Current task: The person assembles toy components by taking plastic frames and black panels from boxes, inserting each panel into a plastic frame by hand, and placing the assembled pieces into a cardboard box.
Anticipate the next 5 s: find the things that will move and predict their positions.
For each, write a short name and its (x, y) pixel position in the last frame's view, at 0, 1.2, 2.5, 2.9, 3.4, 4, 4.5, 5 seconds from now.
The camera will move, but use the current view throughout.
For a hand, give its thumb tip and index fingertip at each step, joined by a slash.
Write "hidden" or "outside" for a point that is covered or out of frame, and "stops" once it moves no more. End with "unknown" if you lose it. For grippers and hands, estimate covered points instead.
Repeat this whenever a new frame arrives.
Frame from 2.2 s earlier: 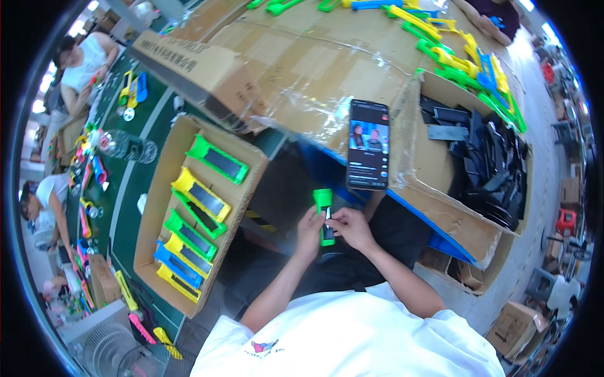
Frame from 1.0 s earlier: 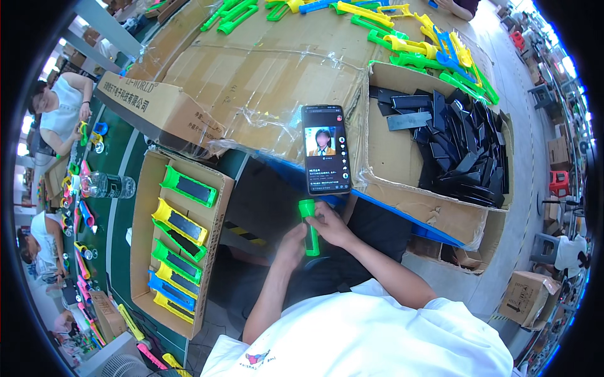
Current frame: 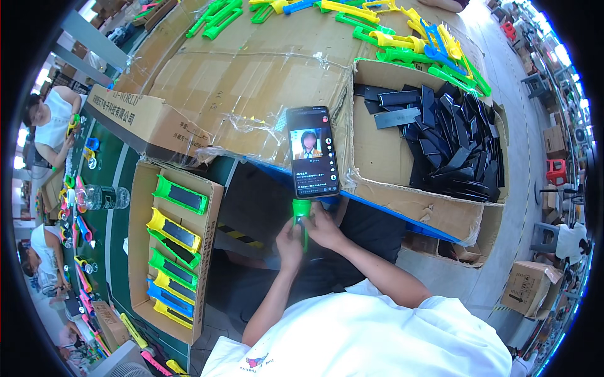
green plastic frame: (302, 221) (280, 226) (161, 221) (166, 210) (178, 216) stops
black panel: (302, 226) (282, 228) hidden hidden (183, 216) stops
yellow plastic frame: hidden (354, 14) (354, 14) (354, 14) (354, 14) (354, 14) (349, 16) (338, 12)
black panel: hidden hidden hidden hidden hidden hidden (396, 96) (456, 177)
left hand: (297, 226)/(298, 216) (281, 223)/(284, 220) (193, 271)/(183, 258) (197, 275)/(185, 265) (198, 264)/(175, 234) (249, 159)/(253, 135) (335, 25)/(345, 9) (330, 22)/(320, 14)
right hand: (303, 218)/(309, 207) (291, 236)/(297, 252) (198, 231)/(183, 210) (192, 220)/(187, 210) (207, 262)/(201, 250) (404, 130)/(406, 117) (402, 137)/(403, 132) (459, 179)/(460, 176)

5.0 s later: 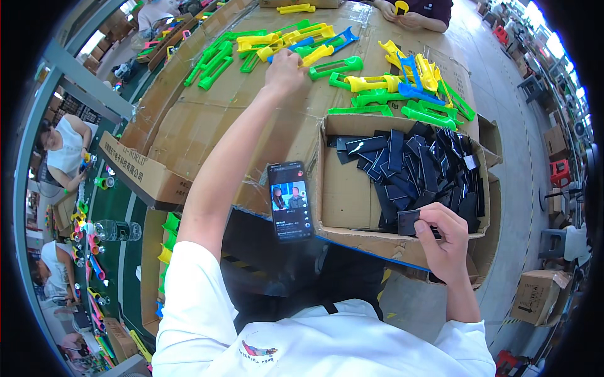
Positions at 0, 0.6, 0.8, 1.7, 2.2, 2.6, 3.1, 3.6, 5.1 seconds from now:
yellow plastic frame: (315, 56) (246, 273) (273, 274) (271, 257) (277, 259) (282, 259) (277, 256) (265, 256) (257, 258)
black panel: (413, 222) (287, 286) (280, 273) (276, 263) (278, 265) (278, 264) (278, 262) (266, 259) (259, 261)
left hand: (307, 68)/(297, 61) (248, 284)/(247, 261) (271, 281)/(271, 268) (274, 261)/(271, 250) (275, 260)/(278, 251) (278, 259)/(282, 253) (278, 259)/(276, 251) (267, 258)/(264, 250) (259, 261)/(261, 256)
right hand: (418, 224)/(418, 221) (294, 280)/(291, 277) (284, 270)/(283, 269) (278, 261)/(278, 256) (279, 261)/(277, 244) (277, 257)/(285, 249) (277, 256)/(283, 251) (274, 272)/(282, 268) (270, 267)/(280, 277)

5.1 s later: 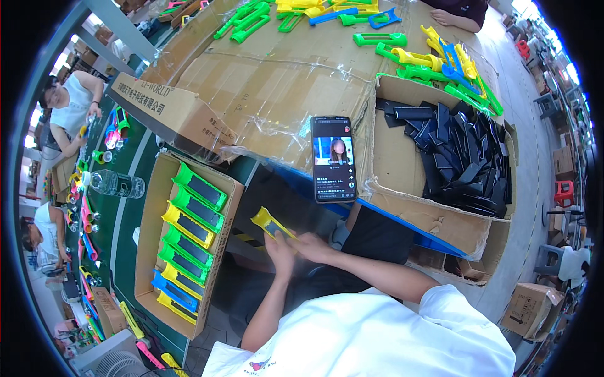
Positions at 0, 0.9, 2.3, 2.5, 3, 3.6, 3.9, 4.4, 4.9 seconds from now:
yellow plastic frame: (275, 227) (178, 208) (189, 184) stops
black panel: (277, 230) (183, 211) hidden (194, 189) stops
blue plastic frame: (460, 79) (460, 79) (460, 79) (460, 79) (460, 79) (462, 52) (436, 53) (296, 272) (300, 259)
black panel: hidden hidden hidden hidden hidden (467, 123) (474, 154) (329, 237) (306, 237)
left hand: (276, 230)/(278, 225) (182, 211)/(165, 192) (353, 72)/(353, 60) (399, 57)/(405, 42) (424, 63)/(428, 55) (446, 50)/(438, 44) (400, 36)/(392, 37) (281, 268)/(279, 255) (291, 245)/(298, 240)
right hand: (288, 238)/(296, 251) (296, 239)/(296, 240) (453, 228)/(462, 230) (434, 142)/(435, 134) (412, 124)/(412, 120) (475, 133)/(468, 123) (477, 162)/(475, 155) (338, 263)/(327, 236) (307, 269)/(303, 230)

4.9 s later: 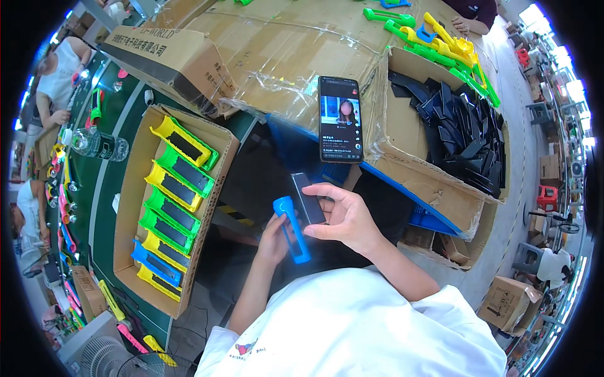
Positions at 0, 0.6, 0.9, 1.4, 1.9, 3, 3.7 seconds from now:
blue plastic frame: (292, 229) (289, 224) (288, 224) (288, 220) (292, 203) (294, 201) (300, 206)
black panel: (308, 199) (308, 196) (302, 211) (296, 213) (300, 206) (296, 206) hidden
left hand: (283, 213)/(290, 209) (287, 208)/(294, 204) (286, 210)/(293, 203) (281, 207)/(288, 200) (288, 200)/(288, 189) (291, 201)/(294, 191) (294, 204)/(299, 196)
right hand: (309, 234)/(304, 192) (308, 229)/(304, 191) (305, 239)/(297, 207) (306, 226)/(294, 210) (303, 206)/(304, 198) (297, 212)/(299, 190) (297, 203)/(306, 197)

